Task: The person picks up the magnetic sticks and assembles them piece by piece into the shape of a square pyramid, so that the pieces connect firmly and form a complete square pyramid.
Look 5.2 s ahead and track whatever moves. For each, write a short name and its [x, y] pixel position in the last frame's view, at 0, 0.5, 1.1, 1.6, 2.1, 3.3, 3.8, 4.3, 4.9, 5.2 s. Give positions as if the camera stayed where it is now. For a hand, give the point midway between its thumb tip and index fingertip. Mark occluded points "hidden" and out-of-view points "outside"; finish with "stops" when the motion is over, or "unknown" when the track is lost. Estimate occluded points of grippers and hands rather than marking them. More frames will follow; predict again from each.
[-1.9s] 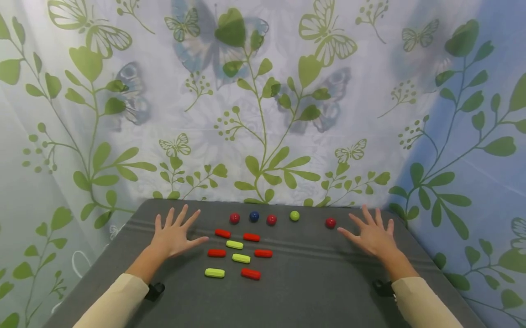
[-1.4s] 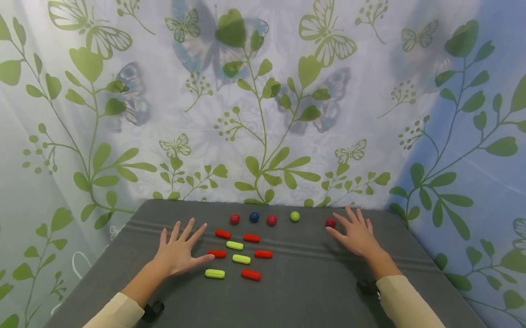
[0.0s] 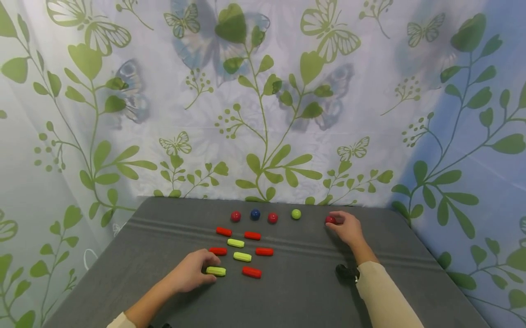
red magnetic ball: [331, 220] [331, 221] [329, 226] [326, 239] [320, 253] [311, 279] [312, 277] [315, 271] stops
lime green magnetic stick: [215, 271] [216, 272] [221, 272] [239, 267] [264, 270] [294, 277] [296, 277] [298, 269] stops
left hand: [221, 276] [219, 278] [224, 277] [244, 271] [269, 274] [298, 281] [295, 265] [281, 223] [279, 216] [279, 217]
right hand: [333, 220] [333, 221] [331, 226] [328, 238] [321, 254] [315, 281] [315, 279] [318, 272] stops

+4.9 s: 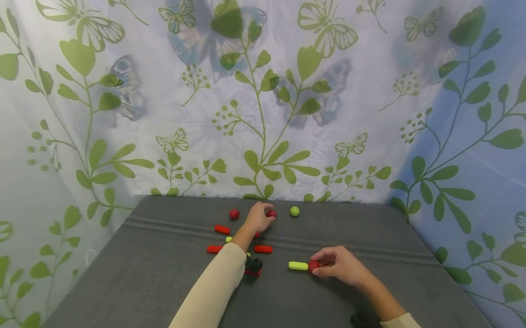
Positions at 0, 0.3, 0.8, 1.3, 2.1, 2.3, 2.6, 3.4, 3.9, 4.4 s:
red magnetic ball: [314, 267] [314, 267] [314, 266] [313, 267] [313, 267] [314, 268] [314, 270] [310, 272] [309, 270] [310, 279]
red magnetic ball: [271, 215] [271, 215] [273, 221] [276, 224] [279, 238] [280, 246] [278, 256] [278, 269] [276, 270] [280, 264]
left hand: [277, 214] [278, 214] [280, 222] [282, 227] [287, 241] [287, 249] [285, 259] [283, 273] [274, 271] [256, 274]
right hand: [317, 268] [317, 268] [317, 268] [317, 268] [316, 268] [316, 270] [316, 271] [313, 273] [305, 271] [299, 273]

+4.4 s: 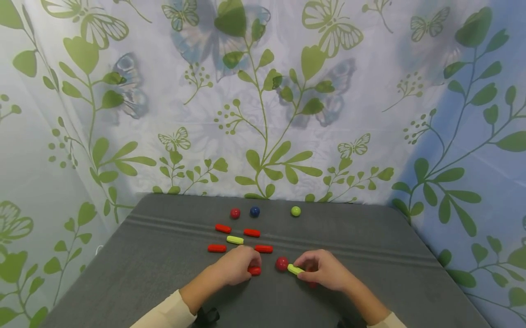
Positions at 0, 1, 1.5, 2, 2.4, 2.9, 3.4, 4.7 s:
red magnetic ball: [311, 280] [316, 290] stops
lime green magnetic stick: [296, 271] [312, 272] stops
red magnetic ball: [282, 264] [308, 258] stops
red magnetic stick: [254, 271] [268, 265] [276, 261] [286, 258] [292, 255] [297, 256] stops
left hand: [257, 274] [275, 268] [283, 265] [293, 261] [299, 258] [303, 258] [303, 257] [300, 213]
right hand: [301, 274] [312, 273] [314, 272] stops

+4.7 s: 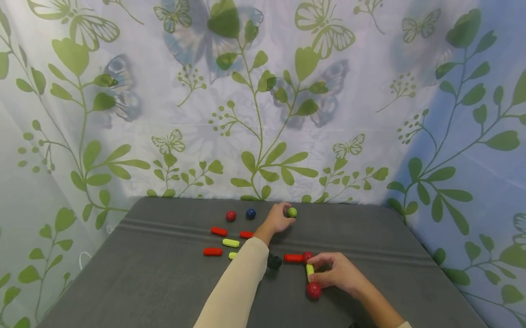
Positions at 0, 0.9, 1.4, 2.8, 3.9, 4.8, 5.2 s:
lime green magnetic ball: [293, 212] [295, 218] [295, 222] [283, 244] [278, 259] stops
left hand: [297, 214] [300, 219] [300, 223] [291, 247] [284, 263] [287, 263] [280, 266]
right hand: [312, 272] [312, 272] [312, 272] [313, 274] [314, 274] [315, 274] [316, 259]

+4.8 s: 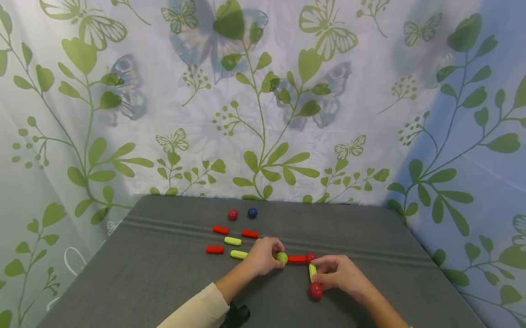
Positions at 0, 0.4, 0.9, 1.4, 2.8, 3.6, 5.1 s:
red magnetic ball: [316, 291] [315, 291] [307, 297] [287, 298] [270, 289] stops
lime green magnetic stick: [313, 272] [313, 273] [309, 279] [299, 287] [288, 291] stops
red magnetic ball: [311, 258] [311, 258] [311, 263] [310, 276] [305, 294] stops
red magnetic stick: [297, 259] [297, 259] [296, 262] [297, 266] [301, 276] stops
lime green magnetic ball: [281, 258] [282, 259] [280, 259] [285, 255] [298, 260] stops
lime green magnetic stick: [239, 254] [239, 254] [239, 254] [239, 254] [239, 254] [241, 254] [265, 256]
left hand: [288, 261] [281, 265] [281, 285] [285, 292] [257, 260] [245, 258] [271, 260]
right hand: [316, 272] [317, 258] [313, 264] [312, 278] [310, 268] [300, 259] [300, 260]

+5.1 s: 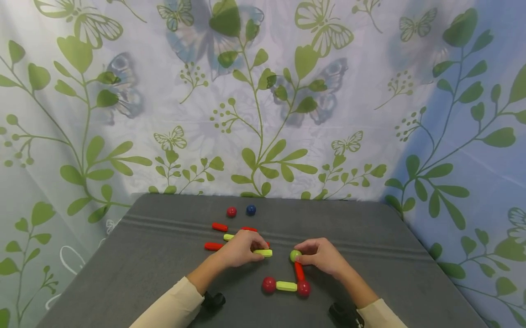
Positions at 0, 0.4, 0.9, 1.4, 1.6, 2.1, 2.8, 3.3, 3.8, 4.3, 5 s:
lime green magnetic stick: [263, 252] [278, 252] [281, 254] stops
dark blue magnetic ball: [251, 210] [251, 210] [251, 210] [251, 210] [251, 210] [251, 210] [252, 209] [255, 213] [255, 215] [256, 217] [264, 233]
left hand: [269, 256] [284, 257] [287, 258] [286, 248] [279, 230] [262, 209] [259, 208] [262, 214] [262, 216] [263, 218] [270, 236]

